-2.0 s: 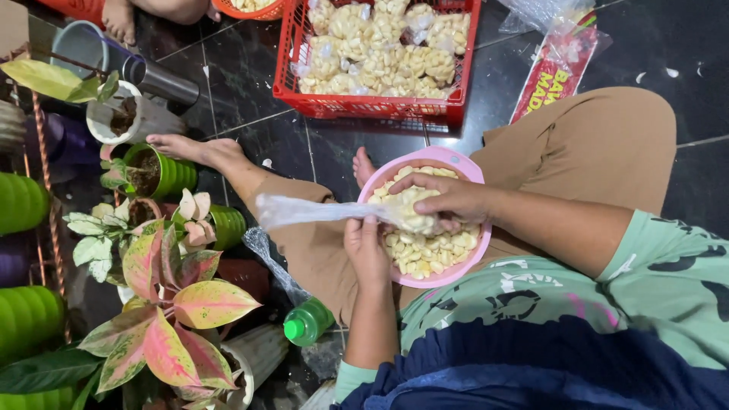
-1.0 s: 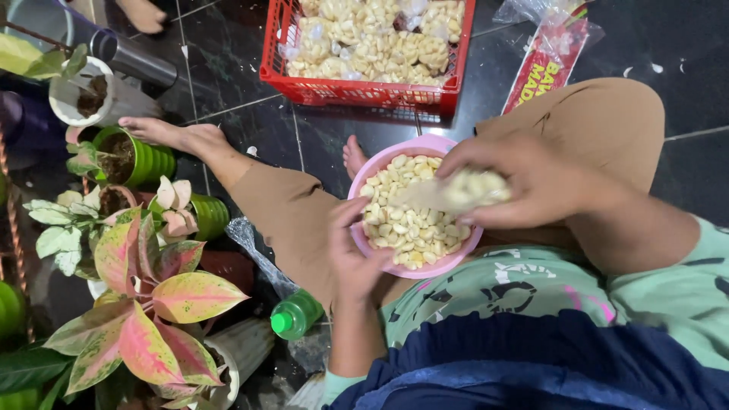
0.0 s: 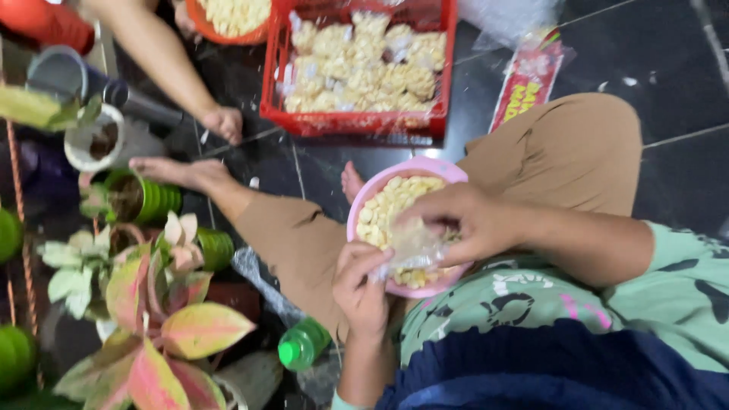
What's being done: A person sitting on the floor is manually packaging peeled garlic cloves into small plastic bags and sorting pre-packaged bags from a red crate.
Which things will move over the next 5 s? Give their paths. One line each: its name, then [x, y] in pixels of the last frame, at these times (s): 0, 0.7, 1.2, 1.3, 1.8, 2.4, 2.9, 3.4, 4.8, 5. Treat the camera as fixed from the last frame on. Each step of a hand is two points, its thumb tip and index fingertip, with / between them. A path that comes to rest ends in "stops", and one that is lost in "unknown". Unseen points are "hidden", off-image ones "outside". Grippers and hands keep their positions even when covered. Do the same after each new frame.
pink plastic bowl of garlic cloves: [410, 225] [410, 225] [410, 225] [410, 225] [410, 225] [402, 233] [403, 235] [408, 240] stops
small clear plastic garlic bag: [412, 245] [404, 219] [530, 0] outside hidden hidden hidden hidden hidden hidden
small clear plastic garlic bag: hidden hidden hidden hidden hidden [334, 112] [334, 116] [345, 138] [415, 234] [404, 232]
left hand: [387, 266]/[391, 253] [367, 227]/[377, 203] [434, 252]/[430, 236] [424, 255]/[423, 243] [342, 238]/[332, 217] [329, 233]/[338, 215] [331, 230]/[342, 214] [338, 239]/[327, 223] [432, 256]/[405, 221] [416, 250]/[397, 216]
right hand: [439, 252]/[412, 237] [477, 177]/[446, 169] outside outside [436, 53]/[429, 51] [338, 115]/[339, 115] [332, 125]/[327, 122] [364, 150]/[353, 135] [399, 203]/[411, 216] [413, 216]/[383, 199]

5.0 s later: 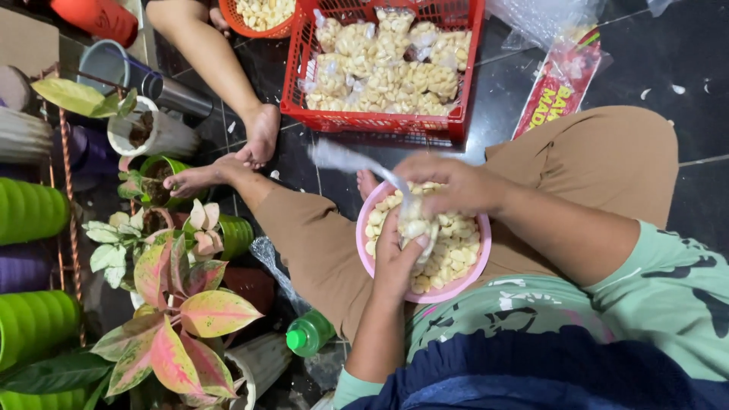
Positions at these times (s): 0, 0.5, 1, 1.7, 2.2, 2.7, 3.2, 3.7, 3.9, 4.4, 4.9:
small clear plastic garlic bag: [416, 222] [420, 241] [428, 238] [413, 235] [347, 255] [397, 250] [413, 242] [413, 249] [408, 257] hidden hidden
left hand: [427, 241]/[413, 205] [413, 260]/[420, 233] [412, 256]/[433, 246] [379, 266]/[398, 235] [345, 291]/[313, 259] [419, 271]/[387, 230] [392, 252]/[390, 247] [386, 280]/[382, 274] [364, 282]/[363, 255] [446, 260]/[453, 237] [409, 267]/[421, 257]
right hand: [423, 208]/[397, 188] [524, 48]/[462, 75] [436, 140]/[428, 142] [447, 133]/[442, 122] [429, 174]/[428, 173] [430, 265]/[404, 241] [422, 228]/[426, 231] [451, 265]/[404, 228] [423, 249]/[408, 250] unknown

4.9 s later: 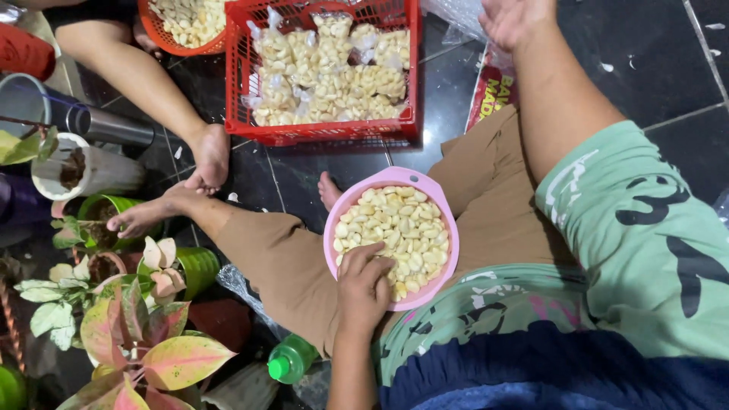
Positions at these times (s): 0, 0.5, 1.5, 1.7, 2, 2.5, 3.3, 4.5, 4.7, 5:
small clear plastic garlic bag: hidden hidden [308, 98] [329, 99] [363, 231] [398, 278] [353, 243] [355, 233] [371, 212] [442, 202]
left hand: [383, 276]/[393, 265] [334, 237]/[338, 225] [346, 223]/[353, 227] [332, 225]/[337, 219] [369, 244]/[341, 210] [402, 263]/[406, 259] [314, 268]/[309, 269] [337, 266]/[317, 253] [288, 280]/[278, 284] [320, 295]/[305, 267]
right hand: outside [399, 63]/[394, 52] [305, 83]/[297, 81] [334, 86]/[326, 83] [368, 214]/[357, 199] [397, 161]/[389, 154] [364, 230]/[350, 216] [379, 205]/[368, 202] [408, 190]/[390, 165] [462, 229]/[432, 184]

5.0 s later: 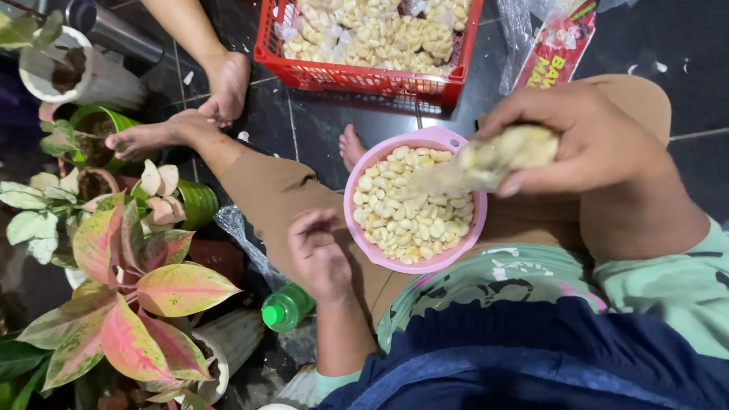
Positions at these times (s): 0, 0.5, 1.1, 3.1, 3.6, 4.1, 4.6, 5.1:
small clear plastic garlic bag: [490, 162] [413, 219] [418, 218] hidden hidden hidden hidden hidden
small clear plastic garlic bag: hidden hidden hidden hidden hidden [343, 26] [380, 76] [415, 223]
left hand: [334, 245]/[324, 214] [430, 231]/[400, 190] [405, 229]/[409, 215] [405, 223]/[415, 193] [342, 198]/[339, 175] [369, 194]/[375, 173] [341, 179]/[338, 161] [388, 219]/[377, 200]
right hand: [505, 192]/[484, 140] [440, 225]/[430, 203] [440, 223]/[437, 225] unknown

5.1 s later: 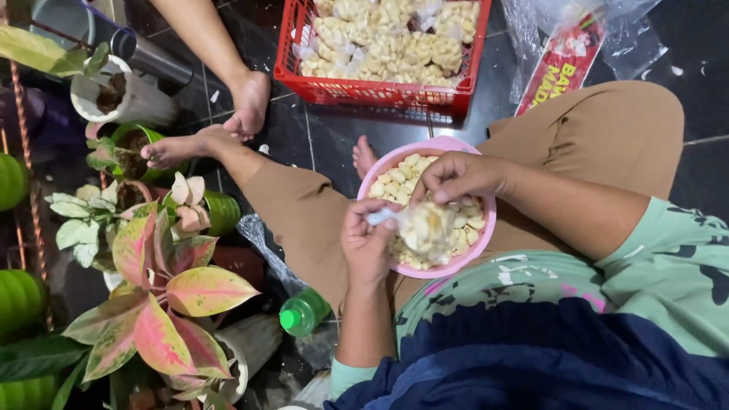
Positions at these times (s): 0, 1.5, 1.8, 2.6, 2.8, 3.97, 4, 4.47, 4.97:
small clear plastic garlic bag: [421, 225] [435, 232] [443, 227] [400, 228] [416, 208] [422, 234] [420, 234] [421, 239] [433, 240]
left hand: [395, 221]/[385, 204] [425, 229]/[407, 234] [452, 235]/[445, 220] [338, 239]/[336, 225] [295, 259]/[288, 249] [424, 243]/[402, 202] [418, 244]/[400, 205] [396, 246]/[395, 238] [395, 248]/[395, 244]
right hand: [439, 201]/[448, 201] [438, 182]/[433, 182] [473, 178]/[470, 173] [432, 228]/[411, 204] [464, 201]/[437, 175] [434, 228]/[431, 225] [434, 229]/[431, 228] [446, 237]/[439, 235] [453, 235]/[432, 199]

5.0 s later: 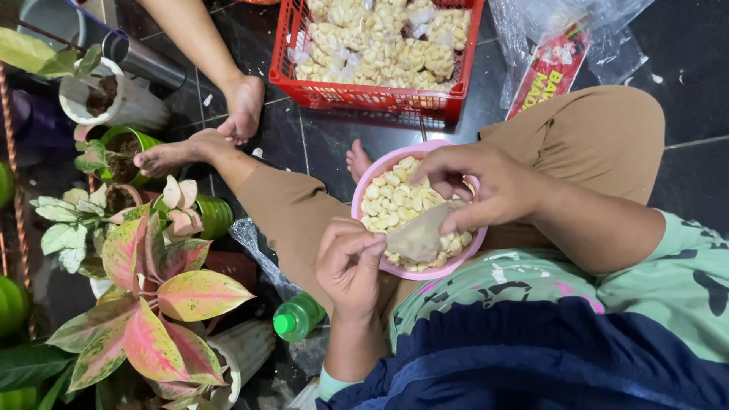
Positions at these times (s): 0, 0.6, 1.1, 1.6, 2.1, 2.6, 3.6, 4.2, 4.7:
pink plastic bowl of garlic cloves: [419, 211] [419, 211] [419, 211] [415, 193] [417, 202] [417, 207] [437, 212] stops
small clear plastic garlic bag: [421, 233] [391, 204] [515, 8] hidden hidden hidden hidden hidden hidden
small clear plastic garlic bag: hidden hidden hidden [420, 67] [420, 67] [420, 65] [431, 177] [438, 192] [425, 201]
left hand: [384, 242]/[384, 238] [388, 232]/[387, 202] [432, 239]/[432, 211] [388, 215]/[361, 177] [346, 205]/[358, 181] [353, 217]/[364, 192] [411, 213]/[394, 189] [412, 227]/[388, 186] [395, 212]/[386, 207]
right hand: [440, 229]/[420, 194] [408, 222]/[396, 212] outside outside [411, 64]/[414, 56] [415, 57]/[411, 56] [408, 184]/[392, 163] [420, 188]/[392, 165] [413, 214]/[380, 171]

